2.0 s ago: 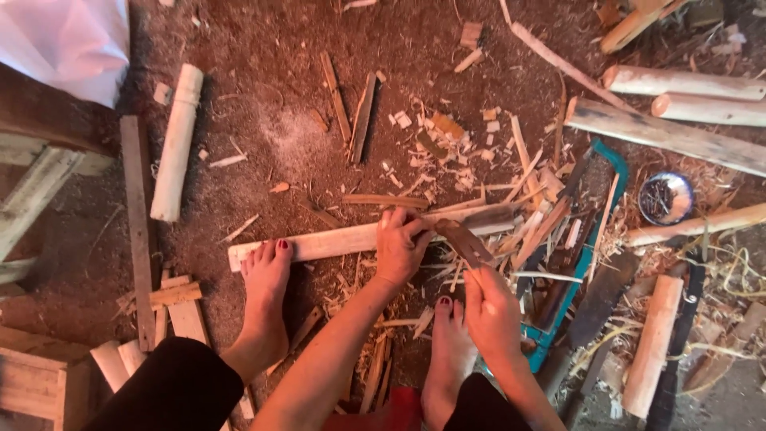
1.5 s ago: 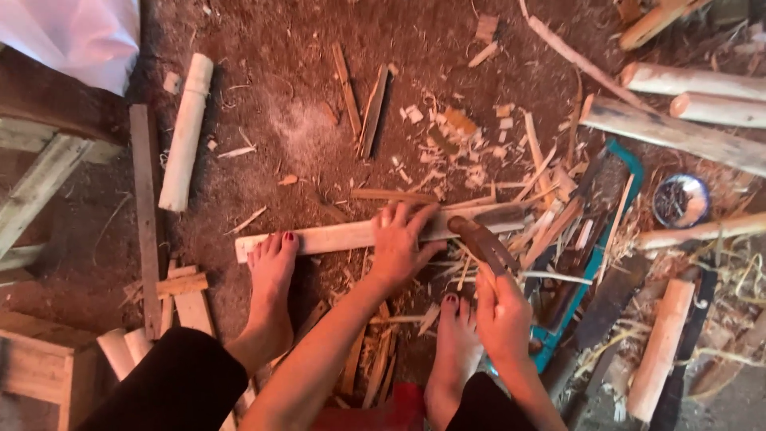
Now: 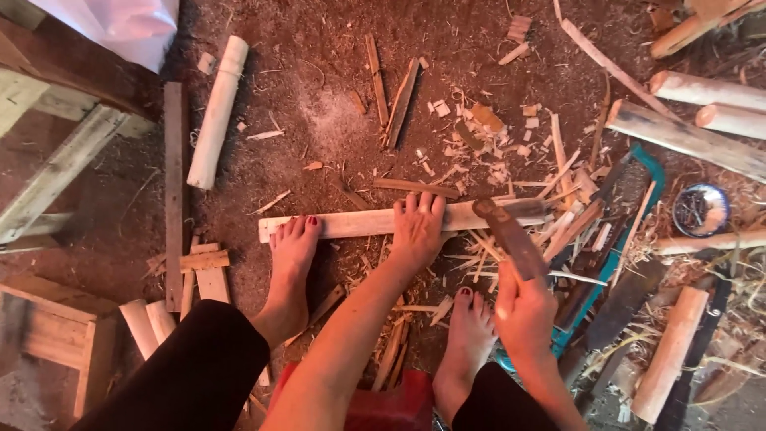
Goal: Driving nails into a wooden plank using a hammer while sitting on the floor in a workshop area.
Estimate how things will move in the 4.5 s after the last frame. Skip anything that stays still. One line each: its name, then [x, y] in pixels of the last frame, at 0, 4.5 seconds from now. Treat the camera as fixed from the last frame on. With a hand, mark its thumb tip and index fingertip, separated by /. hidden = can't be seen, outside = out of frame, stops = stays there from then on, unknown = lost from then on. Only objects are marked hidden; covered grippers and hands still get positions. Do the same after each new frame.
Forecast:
claw hammer: [512, 251] [726, 383]
left hand: [439, 215]/[439, 203] [515, 338]/[535, 321]
right hand: [502, 268]/[509, 281] outside

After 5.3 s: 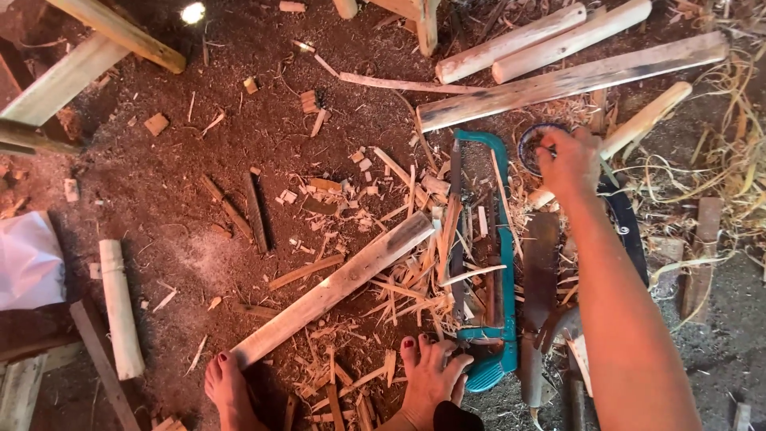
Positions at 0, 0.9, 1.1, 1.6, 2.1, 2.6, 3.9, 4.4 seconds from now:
small metal nail: hidden hidden hidden hidden [542, 143] [471, 325] [409, 360] [396, 339]
left hand: [459, 376]/[467, 359] [458, 378]/[467, 363] [458, 378]/[466, 363] [459, 376]/[465, 361] [460, 377]/[466, 362] [471, 322]/[474, 313] [422, 359]/[424, 351] [398, 339]/[400, 337]
right hand: [541, 151]/[541, 145] [534, 156]/[527, 150] [532, 155]/[525, 149] [539, 147]/[532, 142] [548, 144]/[546, 139] [474, 313]/[466, 314] [454, 365]/[453, 361] [428, 347]/[431, 348]

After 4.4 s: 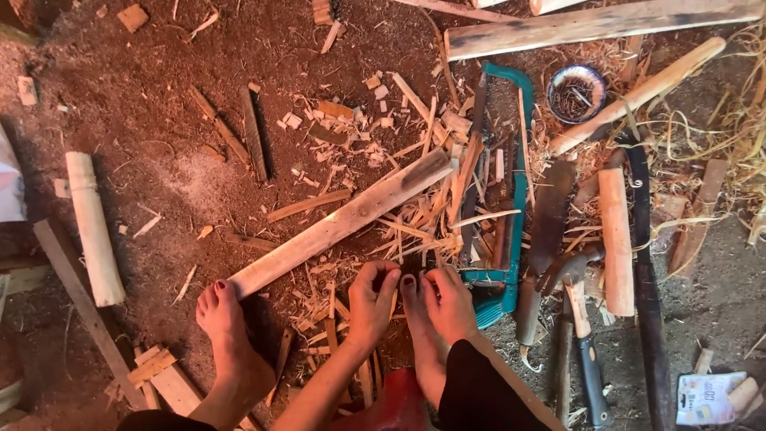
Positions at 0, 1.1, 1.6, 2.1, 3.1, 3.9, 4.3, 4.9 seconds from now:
claw hammer: [578, 309] [576, 299] [567, 287] [465, 269] [381, 250] [374, 240] [356, 240] [355, 238]
small metal nail: [394, 269] [361, 212] [365, 208] [361, 211] [363, 212] [360, 215] [359, 213] hidden
left hand: [397, 269]/[398, 267] [359, 216]/[363, 211] [361, 209]/[363, 207] [359, 212]/[359, 211] [361, 214]/[360, 211] [361, 216]/[359, 213] [360, 213]/[357, 211] [360, 227]/[342, 209]
right hand: [424, 279]/[426, 280] [571, 302]/[586, 294] [561, 302]/[556, 302] [476, 289]/[474, 268] [408, 271]/[410, 254] [407, 258]/[408, 244] [393, 256]/[394, 239] [391, 255]/[393, 241]

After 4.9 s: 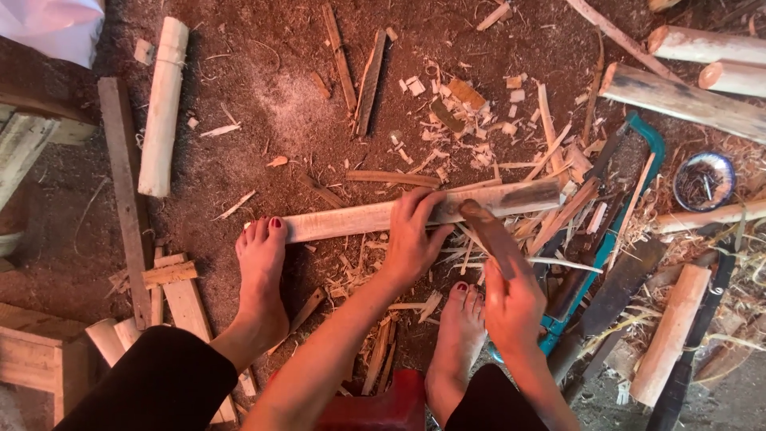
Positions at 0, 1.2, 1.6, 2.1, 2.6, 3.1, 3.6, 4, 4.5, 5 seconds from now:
claw hammer: [497, 250] [532, 296] [524, 292] [519, 290] [518, 288] [526, 291] [519, 288] [512, 279] [487, 254] [468, 254]
small metal nail: hidden [429, 232] [429, 228] [431, 221] [432, 214] [434, 207] [441, 207] [445, 212] [443, 212] [436, 212]
left hand: [452, 225]/[445, 200] [431, 235]/[436, 237] [428, 232]/[434, 230] [421, 222]/[428, 212] [417, 205]/[416, 207] [431, 209]/[439, 207] [434, 208]/[440, 205] stops
right hand: [489, 270]/[494, 256] [521, 310]/[513, 319] [514, 308]/[507, 310] [510, 304]/[503, 305] [507, 305]/[506, 292] [518, 305]/[510, 310] [509, 302]/[502, 302] [503, 294]/[499, 283] [478, 271]/[482, 256] [464, 269]/[469, 257]

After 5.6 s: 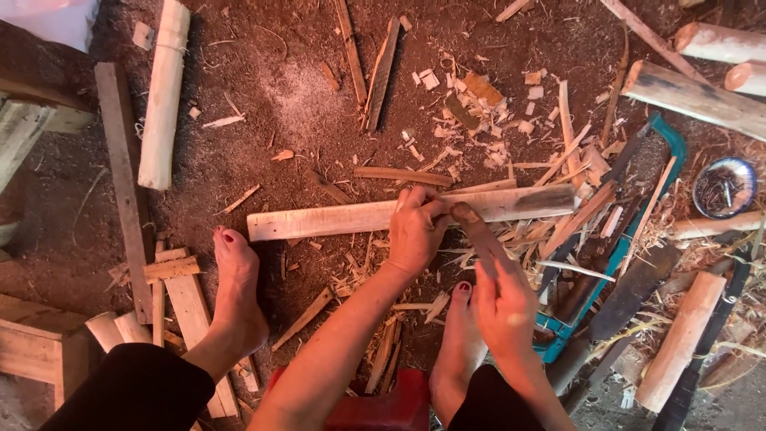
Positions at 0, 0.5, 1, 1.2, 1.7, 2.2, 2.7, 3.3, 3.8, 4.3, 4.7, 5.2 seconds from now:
claw hammer: [486, 254] [499, 253] [496, 249] [487, 243] [501, 249] [478, 238] [489, 246] [606, 367] [612, 372] stops
left hand: [449, 213]/[451, 209] [455, 215]/[450, 197] [437, 218]/[429, 187] [436, 216]/[428, 188] [432, 215]/[427, 188] [434, 217]/[429, 188] [436, 217]/[429, 185] [456, 217]/[449, 176] [462, 217]/[454, 174] [464, 215]/[449, 171] stops
right hand: [482, 271]/[488, 249] [491, 272]/[495, 256] [484, 269]/[487, 266] [483, 265]/[482, 255] [490, 268]/[492, 268] [479, 263]/[483, 260] [482, 276]/[484, 266] [593, 365]/[619, 356] [713, 270]/[719, 264] [728, 188]/[735, 184] [759, 188]/[755, 180] [749, 196]/[757, 183]

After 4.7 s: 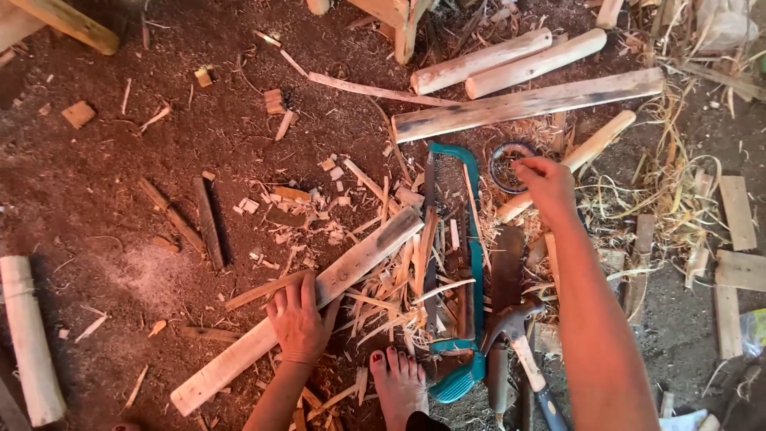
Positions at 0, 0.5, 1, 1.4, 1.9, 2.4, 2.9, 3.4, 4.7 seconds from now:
claw hammer: [525, 357] [525, 357] [525, 357] [525, 357] [525, 357] [525, 357] [525, 357] [524, 358] [414, 342]
small metal nail: hidden hidden hidden [515, 164] [520, 157] [361, 346] [365, 358] [322, 297] [319, 296]
left hand: [340, 295]/[308, 271] [341, 296]/[309, 271] [340, 296]/[309, 269] [338, 299]/[312, 271] [336, 303]/[312, 274] [356, 354]/[353, 341] [361, 362]/[363, 357] [321, 296]/[321, 295] [318, 297]/[315, 295]
right hand: [518, 170]/[516, 164] [517, 177]/[515, 166] [499, 170]/[501, 158] [512, 166]/[512, 165] [521, 162]/[519, 161] [372, 336]/[366, 336] [374, 345]/[367, 353] [521, 378]/[536, 369] [426, 374]/[421, 364]

